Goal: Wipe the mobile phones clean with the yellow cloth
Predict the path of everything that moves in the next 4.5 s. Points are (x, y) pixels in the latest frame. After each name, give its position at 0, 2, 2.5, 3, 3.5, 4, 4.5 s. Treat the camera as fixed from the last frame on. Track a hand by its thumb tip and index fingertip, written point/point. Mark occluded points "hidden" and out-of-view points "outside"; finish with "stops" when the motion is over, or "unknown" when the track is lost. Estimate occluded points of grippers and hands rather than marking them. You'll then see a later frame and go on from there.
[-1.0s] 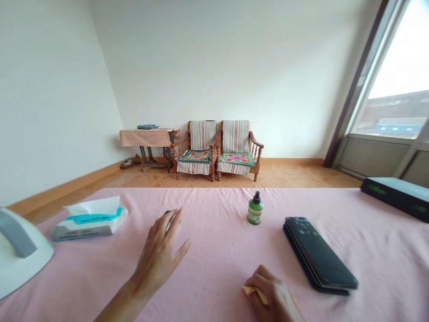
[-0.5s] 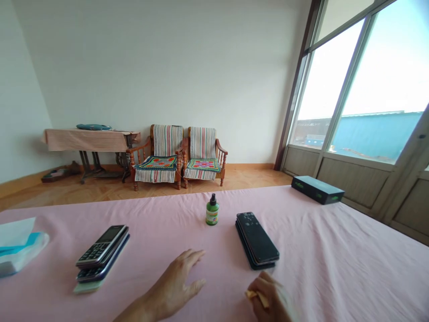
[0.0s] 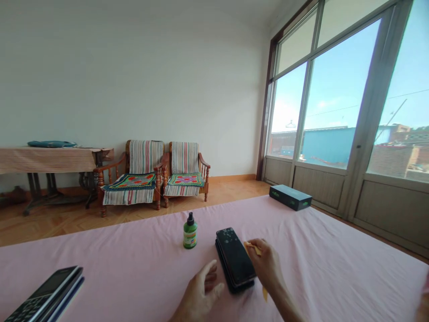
yellow cloth: (255, 251) (213, 270) (215, 276) (214, 281) (218, 279) stops
black smartphone with rear cameras showing: (235, 254) (200, 283) (150, 316) outside outside (76, 319) (79, 312)
left hand: (223, 285)/(216, 263) (192, 293)/(181, 306) (136, 319)/outside outside outside outside outside/(119, 310)
right hand: (248, 245)/(244, 250) (205, 265)/(204, 273) (208, 270)/(207, 277) (209, 276)/(209, 279) (213, 276)/(215, 277) (214, 278)/(217, 277) (213, 274)/(213, 277)

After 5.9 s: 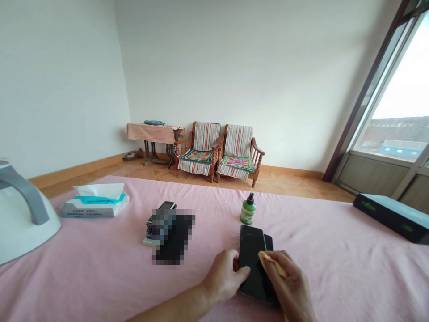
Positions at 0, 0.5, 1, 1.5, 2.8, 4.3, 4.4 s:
black smartphone: (255, 262) (250, 260) (194, 253) (171, 245) (185, 215) stops
blue-edged black smartphone: (269, 244) (269, 244) (269, 244) (269, 244) (269, 244) (174, 244) (173, 245)
left hand: (250, 269)/(244, 270) (251, 260)/(239, 260) (190, 256)/(186, 257) (159, 266)/(157, 255) (199, 281)/(211, 253) (164, 253)/(165, 245) (163, 259)/(164, 246)

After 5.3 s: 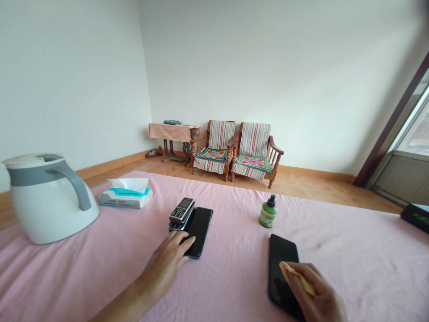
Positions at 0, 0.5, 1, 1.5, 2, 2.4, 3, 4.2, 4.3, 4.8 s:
yellow cloth: (296, 276) (303, 275) (304, 275) (313, 298) (310, 293) (303, 285) (302, 284) (309, 291) (309, 292) (310, 295)
black smartphone: (284, 271) (284, 271) (288, 272) (282, 270) (269, 273) (210, 249) (196, 236) (196, 230) stops
left hand: (185, 254)/(198, 240) (226, 293)/(237, 264) (280, 288)/(280, 275) (279, 278)/(281, 276) (266, 277)/(260, 273) (203, 253)/(203, 247) (185, 258)/(183, 243) (252, 296)/(249, 272) (273, 296)/(264, 271) (280, 271)/(276, 280)
right hand: (287, 271)/(284, 270) (295, 265)/(292, 268) (297, 265)/(293, 269) (302, 262)/(293, 265) (302, 264)/(295, 265) (295, 266)/(293, 270) (294, 267)/(292, 270) (298, 264)/(297, 269) (298, 266)/(296, 271) (300, 266)/(294, 273)

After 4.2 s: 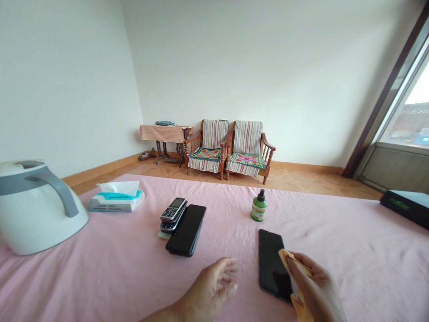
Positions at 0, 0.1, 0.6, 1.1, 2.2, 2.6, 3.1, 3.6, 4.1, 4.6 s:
yellow cloth: (294, 276) (294, 278) (295, 280) (292, 281) (287, 274) stops
dark green-edged smartphone: (273, 262) (273, 262) (273, 262) (268, 264) (186, 237) (185, 231) (187, 228) (186, 226) (186, 222) (189, 221)
left hand: (241, 286)/(239, 264) (259, 284)/(254, 263) (268, 261)/(265, 269) (276, 284)/(270, 269) (176, 250)/(171, 250) (173, 253)/(168, 244) (175, 246)/(166, 241) (221, 264)/(218, 238) (216, 248)/(217, 227) (202, 249)/(206, 224)
right hand: (284, 252)/(284, 258) (284, 255)/(284, 260) (285, 254)/(281, 261) (284, 256)/(277, 259) (278, 258)/(275, 260) (278, 257)/(276, 261) (278, 257)/(276, 260) (277, 256)/(276, 261) stops

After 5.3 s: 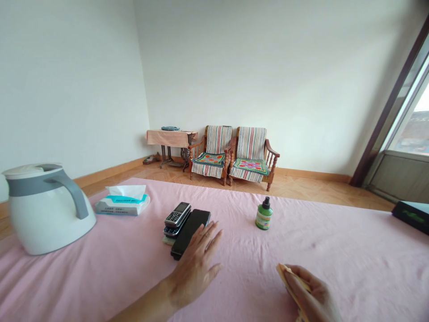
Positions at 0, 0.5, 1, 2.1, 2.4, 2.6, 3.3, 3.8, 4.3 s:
yellow cloth: (293, 284) (282, 291) (238, 267) (235, 275) (235, 277) (234, 275) (231, 272) (229, 266) (229, 263)
left hand: (214, 260)/(225, 232) (239, 287)/(243, 266) (237, 269)/(236, 273) (227, 254)/(223, 260) (228, 252)/(228, 258) (230, 251)/(236, 257) (228, 248)/(230, 257) stops
right hand: (280, 265)/(278, 273) (268, 256)/(267, 267) (237, 253)/(235, 266) (241, 257)/(241, 267) (247, 255)/(246, 257) (246, 252)/(243, 258) (245, 253)/(240, 268) (267, 216)/(274, 210) (257, 221)/(262, 211)

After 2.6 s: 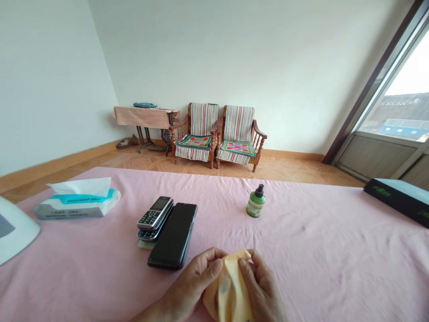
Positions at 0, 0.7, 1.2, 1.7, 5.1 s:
yellow cloth: (229, 288) (224, 283) (223, 278) (223, 274) (228, 272)
green spray bottle: (256, 203) (256, 203) (256, 203) (253, 211) (273, 258)
left hand: (223, 262)/(230, 263) (220, 255)/(223, 264) (216, 256)/(222, 259) (219, 259)/(225, 261) (225, 257)/(230, 261)
right hand: (242, 258)/(237, 260) (240, 258)/(235, 272) (263, 209)/(269, 200) (250, 213)/(254, 200) (272, 242)/(275, 213)

